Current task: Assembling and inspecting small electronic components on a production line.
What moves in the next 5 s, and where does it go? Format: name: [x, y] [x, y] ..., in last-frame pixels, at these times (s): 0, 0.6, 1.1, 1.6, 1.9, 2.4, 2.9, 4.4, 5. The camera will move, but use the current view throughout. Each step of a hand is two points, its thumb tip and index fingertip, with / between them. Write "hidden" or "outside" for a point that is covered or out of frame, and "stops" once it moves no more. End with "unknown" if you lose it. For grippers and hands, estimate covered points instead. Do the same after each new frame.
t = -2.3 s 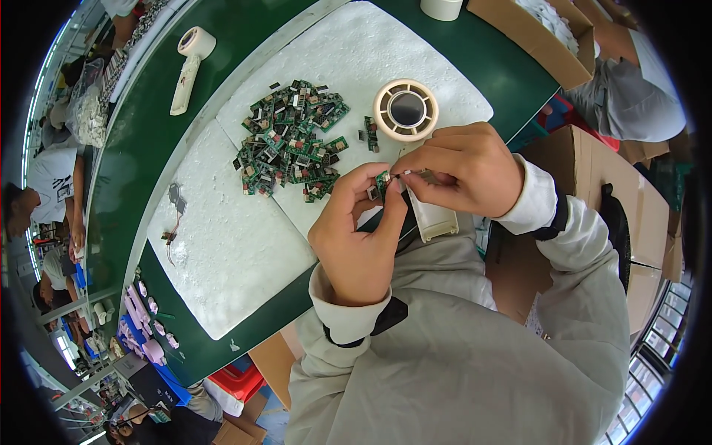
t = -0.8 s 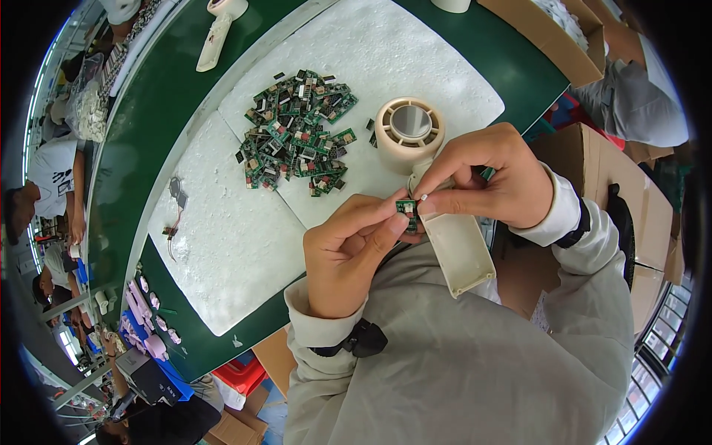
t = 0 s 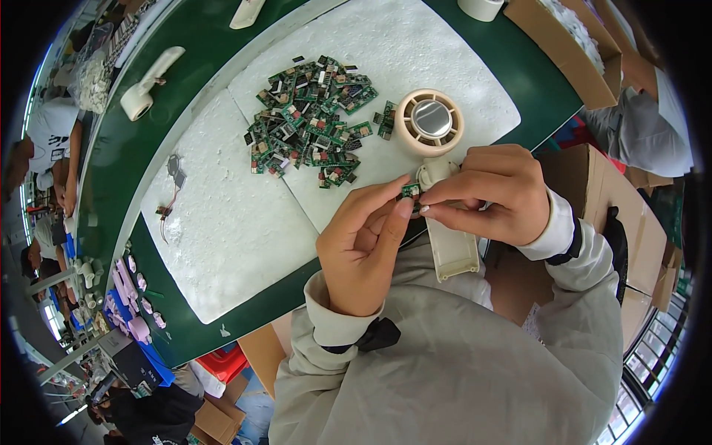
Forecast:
cream handheld fan housing: [438, 172] [437, 169] [437, 174] [439, 169] [440, 169] [441, 172] [439, 170] [507, 30] [155, 54]
left hand: [401, 210]/[401, 177] [400, 211]/[397, 176] [400, 214]/[396, 179] [403, 214]/[401, 184] [406, 216]/[409, 190] [409, 220]/[413, 194] [408, 220]/[410, 194] [338, 207]/[333, 188] [333, 219]/[319, 203]
right hand: [436, 210]/[430, 199] [436, 204]/[431, 189] [434, 207]/[430, 193] [443, 191]/[433, 182] [449, 194]/[441, 187] [448, 197]/[443, 192] [445, 192]/[436, 185] [522, 10]/[503, 5] outside

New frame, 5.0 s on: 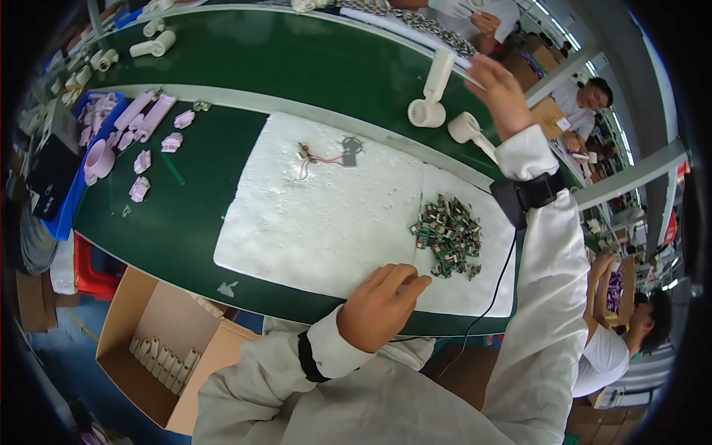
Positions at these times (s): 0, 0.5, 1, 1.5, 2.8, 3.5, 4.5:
cream handheld fan housing: [433, 93] [500, 124] stops
round metal plate with prongs: [353, 145] [353, 145] [383, 181] [440, 196] [460, 305] [457, 311] [452, 320]
left hand: [408, 292]/[426, 279] [407, 296]/[425, 282] [407, 297]/[425, 283] [405, 298]/[423, 286] [428, 326]/[442, 295] [424, 327]/[443, 301] [446, 327]/[435, 319]
right hand: [473, 70]/[466, 64] [347, 179]/[335, 143] [378, 199]/[372, 175] [433, 214]/[426, 194] [449, 327]/[449, 305] [446, 332]/[448, 313] [440, 338]/[441, 330]

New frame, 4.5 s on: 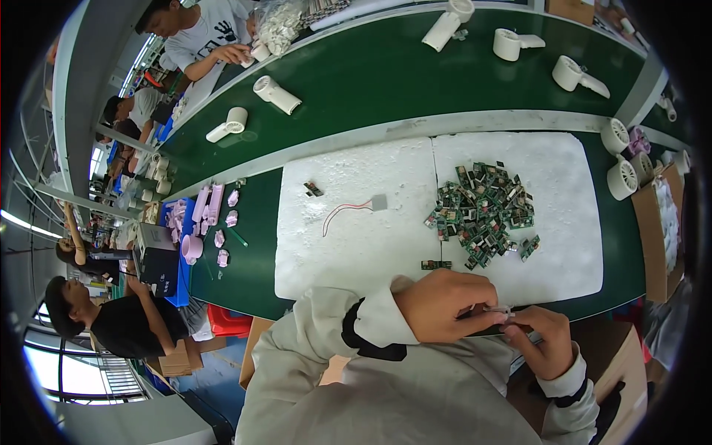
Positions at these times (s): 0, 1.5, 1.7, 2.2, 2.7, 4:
round metal plate with prongs: [503, 315] hidden hidden hidden hidden [337, 197]
left hand: [498, 323]/[486, 313] [369, 165]/[383, 166] [357, 167]/[362, 173] [375, 169]/[350, 203] [383, 179]/[373, 205] [357, 179]/[347, 194]
right hand: [508, 331]/[508, 322] [521, 316]/[518, 312] [521, 316]/[517, 312] [518, 318]/[514, 313] [520, 323]/[517, 315] [500, 332]/[496, 322]

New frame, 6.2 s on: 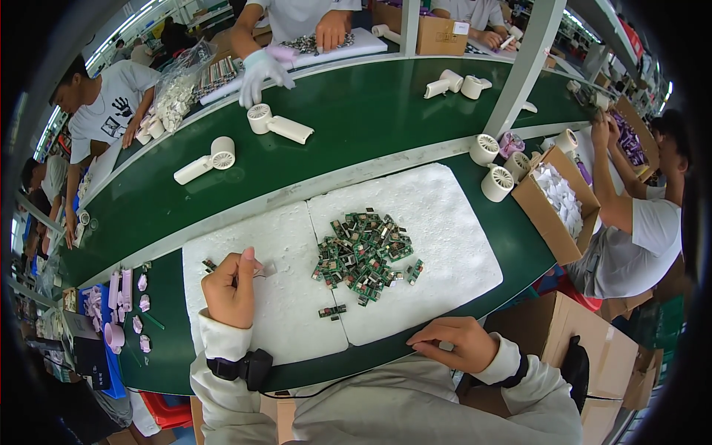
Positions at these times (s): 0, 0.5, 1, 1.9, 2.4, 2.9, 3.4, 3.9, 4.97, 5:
cream handheld fan housing: [208, 161] [208, 161] [208, 161] [208, 161] [208, 161] [208, 161] [208, 161] [208, 161] [298, 127] [299, 125]
left hand: [251, 253]/[256, 270] [249, 253]/[253, 255] [283, 275]/[274, 261] [265, 262]/[260, 257] [261, 260]/[258, 253] [260, 260]/[258, 252] [274, 270]/[274, 261] [289, 282]/[288, 275] [290, 278]/[283, 283] [291, 275]/[283, 282]

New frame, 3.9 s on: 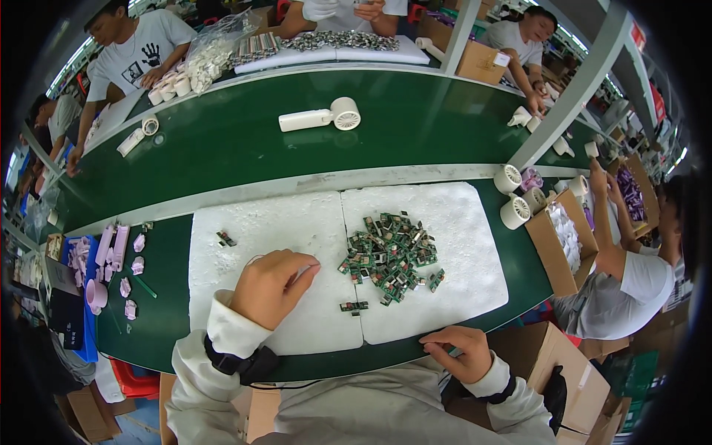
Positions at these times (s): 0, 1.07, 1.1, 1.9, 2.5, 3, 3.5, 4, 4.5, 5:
cream handheld fan housing: [324, 117] [342, 118] [344, 117] [456, 166] [492, 238] [497, 235] [501, 233] [503, 233] [480, 242] [476, 245]
left hand: [310, 271]/[310, 263] [312, 267]/[301, 271] [313, 264]/[301, 270] [320, 259]/[312, 266] [317, 261]/[308, 269] [323, 263]/[314, 268] [319, 258]/[314, 260] [315, 258]/[307, 264] [314, 265]/[301, 274] [310, 268]/[305, 272]
right hand: [430, 349]/[424, 344] [346, 137]/[333, 110] [347, 137]/[334, 110] [478, 168]/[482, 154] [509, 251]/[523, 239] [513, 245]/[520, 237] [515, 241]/[518, 232] [514, 244]/[520, 237] [496, 262]/[496, 249] [488, 271]/[488, 255]

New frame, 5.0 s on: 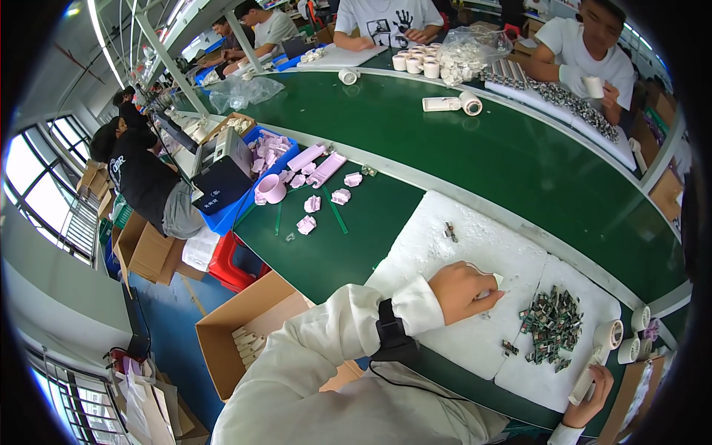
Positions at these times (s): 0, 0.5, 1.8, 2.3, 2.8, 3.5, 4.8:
square chip with red wires: [497, 279] [497, 279] [504, 277] [499, 277] [500, 273] [487, 269] [490, 274]
left hand: [496, 296]/[487, 296] [497, 293]/[481, 296] [503, 286]/[487, 289] [501, 289]/[483, 291] [502, 286]/[484, 288] [485, 272]/[480, 276] [490, 294]/[475, 296]

